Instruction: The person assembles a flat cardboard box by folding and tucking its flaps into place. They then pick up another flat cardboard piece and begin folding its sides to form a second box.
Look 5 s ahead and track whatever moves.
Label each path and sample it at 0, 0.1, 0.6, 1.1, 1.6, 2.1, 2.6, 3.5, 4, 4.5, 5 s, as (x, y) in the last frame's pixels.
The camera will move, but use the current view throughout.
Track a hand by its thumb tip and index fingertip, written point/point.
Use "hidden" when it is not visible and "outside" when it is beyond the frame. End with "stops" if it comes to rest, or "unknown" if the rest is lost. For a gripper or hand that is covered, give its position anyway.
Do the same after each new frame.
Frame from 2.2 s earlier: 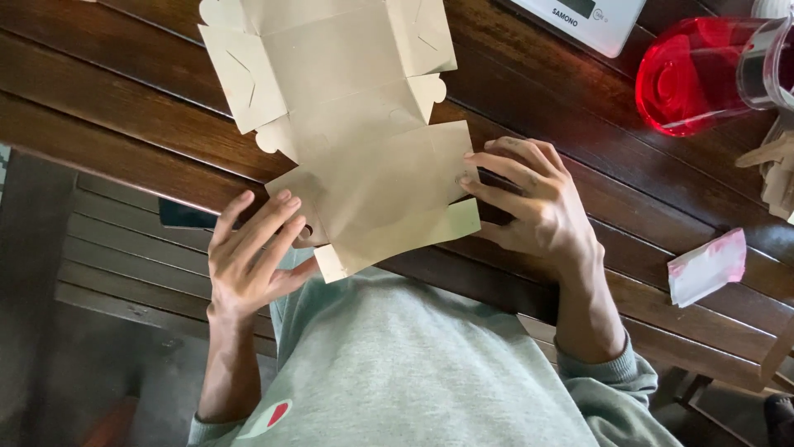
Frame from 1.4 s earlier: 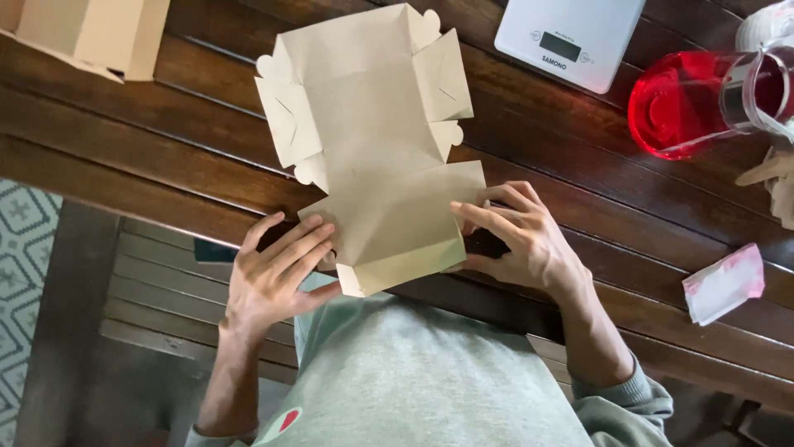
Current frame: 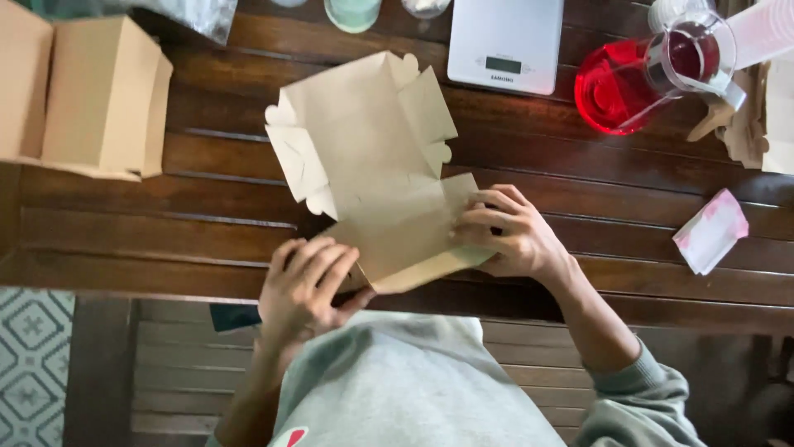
left hand: (374, 288)/(354, 252) (371, 289)/(354, 249) (369, 285)/(352, 275) (336, 275)/(322, 282) (332, 257)/(319, 244) (354, 273)/(363, 264) (381, 320)/(365, 261) (370, 313)/(366, 266) (355, 293)/(367, 271) (365, 301)/(355, 269) (353, 308)/(346, 266)
right hand: (456, 254)/(459, 239) (451, 257)/(455, 242) (449, 258)/(453, 250) (425, 260)/(431, 257) (418, 248)/(426, 234) (397, 263)/(388, 263) (364, 306)/(366, 269) (368, 313)/(366, 269) (365, 311)/(371, 270) (366, 301)/(371, 271) (391, 278)/(399, 264)

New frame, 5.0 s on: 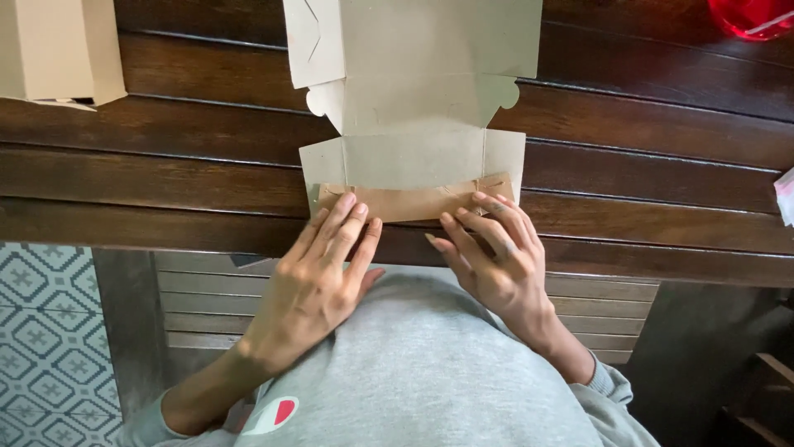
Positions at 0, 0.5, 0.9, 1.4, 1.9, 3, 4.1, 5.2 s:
left hand: (386, 268)/(379, 220) (372, 267)/(369, 224) (368, 267)/(353, 220) (362, 256)/(346, 212) (372, 272)/(345, 204) (359, 209)/(355, 214) (366, 205)/(349, 210) (387, 212)/(349, 209)
right hand: (433, 235)/(444, 220) (431, 233)/(444, 218) (382, 248)/(398, 223) (347, 260)/(355, 221) (348, 266)/(345, 225) (382, 236)/(382, 231) (389, 275)/(389, 222) (433, 261)/(436, 209)

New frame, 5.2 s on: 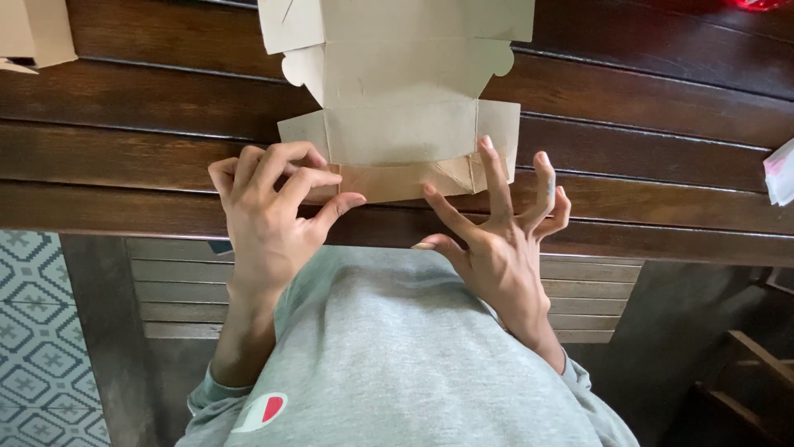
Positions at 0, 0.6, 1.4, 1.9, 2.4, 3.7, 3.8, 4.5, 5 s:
left hand: (372, 189)/(331, 185) (372, 188)/(332, 187) (369, 186)/(336, 188) (362, 185)/(337, 189) (342, 185)/(334, 193) (357, 180)/(328, 190) (355, 177)/(331, 188) (359, 180)/(332, 153) (363, 212)/(309, 153)
right hand: (422, 241)/(424, 186) (447, 232)/(451, 184) (461, 231)/(471, 179) (423, 249)/(443, 188) (379, 260)/(392, 187) (350, 268)/(352, 197) (365, 265)/(364, 191) (442, 243)/(458, 176) (453, 206)/(526, 144)

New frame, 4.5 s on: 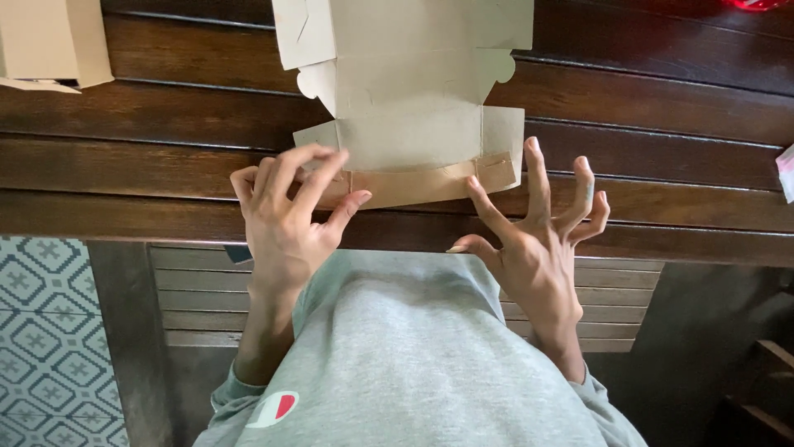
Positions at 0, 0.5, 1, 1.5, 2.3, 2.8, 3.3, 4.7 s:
flat brown cardboard box blank: (407, 87) (415, 93) (414, 118) (415, 157) (402, 130) (397, 128) (397, 124) (401, 106)
left hand: (371, 186)/(345, 161) (375, 216)/(324, 161) (333, 234)/(329, 204) (329, 259)/(311, 211) (327, 194)/(272, 126) (349, 172)/(329, 143) (361, 183)/(343, 124) (406, 113)/(389, 61)
right hand: (452, 245)/(467, 181) (462, 210)/(531, 147) (515, 227)/(533, 231) (489, 278)/(499, 258) (481, 176)/(489, 153) (469, 160)/(508, 103) (460, 165)/(467, 140) (359, 254)/(368, 198)

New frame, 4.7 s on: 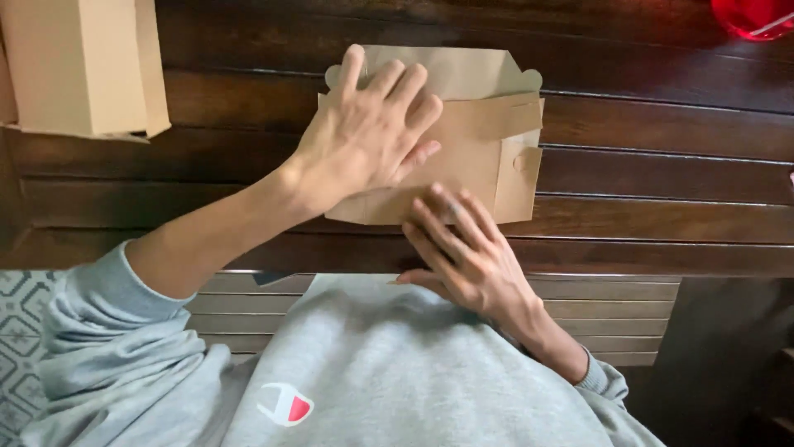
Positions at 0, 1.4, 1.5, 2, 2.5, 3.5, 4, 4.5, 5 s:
flat brown cardboard box blank: (432, 139) (429, 141) (431, 142) (430, 141) (432, 139) (429, 139) (425, 139) (433, 136) (463, 125)
left hand: (436, 145)/(418, 99) (431, 173)/(457, 94) (431, 173)/(457, 94) (433, 170)/(458, 95) (433, 170)/(460, 93) (377, 213)/(428, 93) (369, 220)/(415, 57) (385, 216)/(417, 55) (401, 195)/(449, 35)
right hand: (394, 278)/(403, 225) (394, 275)/(398, 229) (397, 274)/(403, 228) (439, 265)/(447, 218) (489, 257)/(495, 217) (405, 266)/(422, 216) (352, 265)/(361, 206) (436, 254)/(447, 213) (461, 243)/(477, 203)

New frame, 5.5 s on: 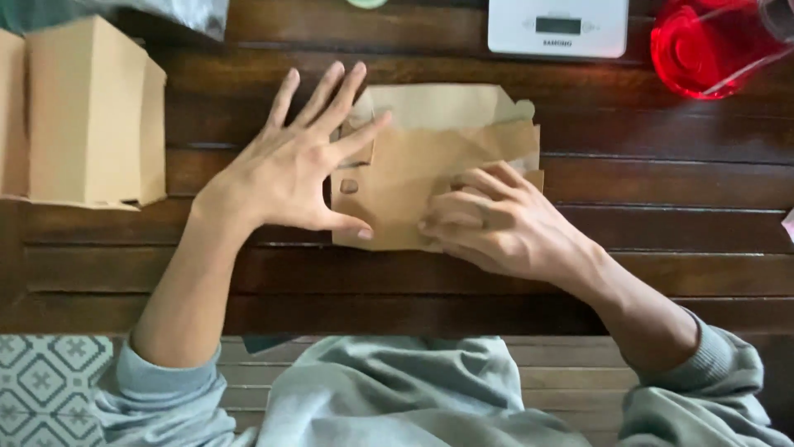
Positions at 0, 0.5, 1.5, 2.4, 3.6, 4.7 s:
flat brown cardboard box blank: (437, 168) (455, 151) (459, 157) (456, 154) stops
left hand: (372, 241)/(392, 115) (393, 221)/(407, 111) (391, 237)/(417, 135) (391, 238)/(413, 139) (382, 236)/(407, 143) (379, 237)/(407, 144)
right hand: (436, 245)/(420, 229) (421, 263)/(406, 225) (439, 289)/(423, 236) (514, 260)/(505, 242) (425, 278)/(427, 243) (477, 268)/(466, 225)

